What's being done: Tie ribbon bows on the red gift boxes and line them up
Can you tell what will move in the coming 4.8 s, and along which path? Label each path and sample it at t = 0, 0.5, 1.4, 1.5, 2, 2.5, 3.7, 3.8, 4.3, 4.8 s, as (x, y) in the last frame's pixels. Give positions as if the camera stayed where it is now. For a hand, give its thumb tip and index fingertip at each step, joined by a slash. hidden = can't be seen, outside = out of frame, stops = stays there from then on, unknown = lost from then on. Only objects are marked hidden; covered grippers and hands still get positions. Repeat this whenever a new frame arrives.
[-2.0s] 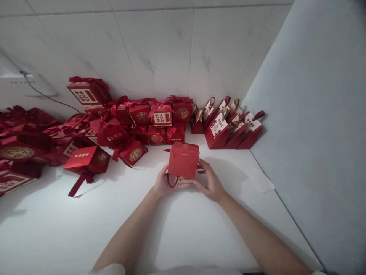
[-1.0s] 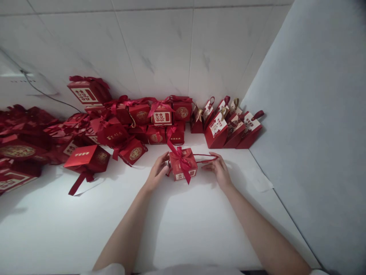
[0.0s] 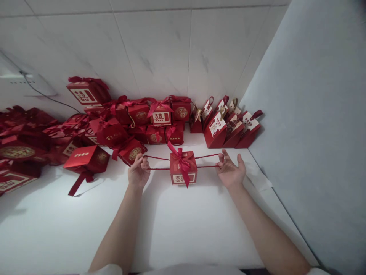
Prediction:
left hand: (144, 159)/(141, 155) (147, 157)/(148, 155) (185, 183)/(190, 176) (184, 179)/(189, 174) (183, 177)/(191, 175) (186, 178)/(195, 173) (176, 171)/(179, 161) (178, 172)/(182, 161) (169, 165)/(171, 161) (164, 171)/(168, 160)
right hand: (238, 153)/(223, 150) (229, 154)/(218, 153) (194, 181)/(192, 171) (194, 174)/(193, 163) (192, 167)/(191, 170) (197, 165)/(195, 169) (195, 172)/(194, 174) (193, 173)/(192, 175) (197, 170)/(195, 175) (197, 169)/(195, 173)

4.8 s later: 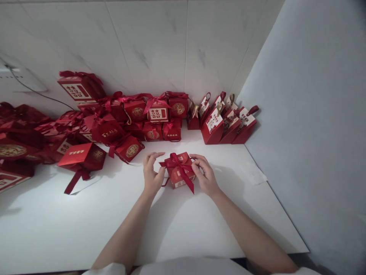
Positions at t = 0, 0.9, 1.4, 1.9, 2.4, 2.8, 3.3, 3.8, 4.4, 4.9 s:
red gift box with bow and cord handles: (180, 170) (180, 162) (181, 164) (182, 164) (182, 164) (182, 164) (184, 166) (182, 162) stops
left hand: (161, 168)/(165, 156) (166, 170)/(165, 149) (178, 183)/(173, 153) stops
right hand: (194, 165)/(192, 169) (200, 162)/(198, 156) (199, 172)/(196, 170) (199, 172)/(196, 171) (199, 172)/(195, 170) (198, 172)/(195, 170) (196, 170)/(192, 165) (198, 170)/(197, 169) stops

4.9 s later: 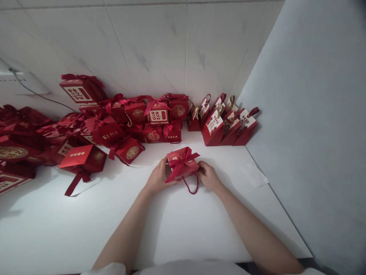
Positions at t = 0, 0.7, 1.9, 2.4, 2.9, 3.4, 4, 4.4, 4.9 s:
left hand: (180, 182)/(172, 156) (179, 182)/(172, 156) (179, 182)/(172, 156) (179, 182)/(172, 156) (179, 182)/(172, 156) (179, 182)/(172, 157) (179, 182)/(172, 156) (179, 180)/(173, 156) (169, 164)/(165, 151)
right hand: (200, 173)/(198, 171) (200, 172)/(197, 171) (200, 173)/(198, 171) (200, 172)/(197, 171) (199, 172)/(198, 171) (200, 172)/(198, 171) (200, 172)/(198, 171) (194, 172)/(195, 156) (196, 170)/(193, 158)

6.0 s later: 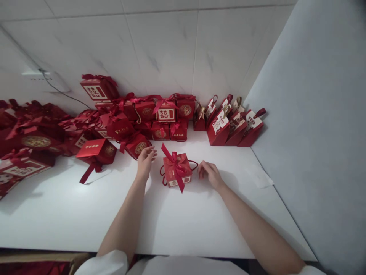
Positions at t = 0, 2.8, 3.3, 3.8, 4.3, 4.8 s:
red hexagonal gift box with gold emblem and ribbon: (97, 152) (97, 152) (97, 152) (97, 152) (111, 170) (160, 195)
right hand: (202, 160)/(199, 172) (181, 197)/(178, 198) (182, 196)/(178, 197) (181, 196)/(178, 198) (181, 194)/(177, 196) (182, 187)/(180, 192)

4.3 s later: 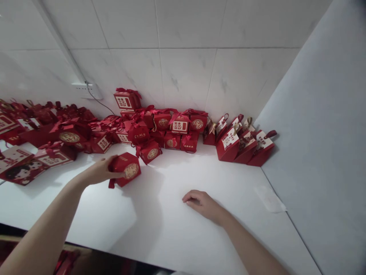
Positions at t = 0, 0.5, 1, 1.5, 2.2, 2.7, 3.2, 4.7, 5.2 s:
red hexagonal gift box with gold emblem and ribbon: (125, 169) (167, 202) (189, 194) (192, 185) (192, 182) (191, 182) (187, 184) (194, 181) (195, 184)
left hand: (127, 173)/(119, 156) (163, 174)/(149, 197) (181, 180)/(173, 188) (184, 172)/(186, 172) (182, 176)/(178, 181) (185, 181)/(175, 180) (183, 178)/(173, 182) (196, 184)/(187, 183) (197, 187)/(195, 185)
right hand: (188, 202)/(184, 203) (190, 194)/(188, 200) (203, 186)/(202, 181) (200, 198)/(198, 198) (188, 209)/(187, 205) (189, 209)/(187, 210) (194, 204)/(194, 206) (203, 200)/(199, 191) (208, 180)/(206, 187)

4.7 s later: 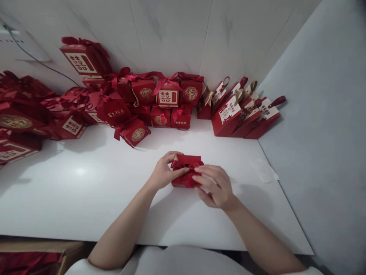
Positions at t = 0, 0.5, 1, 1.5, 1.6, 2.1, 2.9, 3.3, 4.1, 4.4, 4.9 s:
red hexagonal gift box with gold emblem and ribbon: (186, 171) (187, 173) (192, 182) (192, 181) (193, 181) (189, 180) (184, 170) (184, 170) (185, 175) stops
left hand: (189, 169)/(178, 169) (190, 172)/(188, 170) (194, 181)/(192, 180) (183, 177)/(186, 174) (182, 178)/(183, 175) (185, 172)/(173, 175) (185, 166)/(173, 166) (186, 166)/(172, 166) (184, 162)/(172, 171) (185, 165)/(171, 173) (183, 169)/(172, 175)
right hand: (197, 189)/(194, 180) (202, 164)/(201, 171) (197, 173)/(205, 175) (200, 167)/(199, 159) (202, 164)/(200, 157) (200, 163)/(200, 157) (198, 173)/(203, 179) (200, 170)/(202, 175) (197, 172)/(205, 181) (199, 172)/(207, 182) (201, 175)/(212, 183)

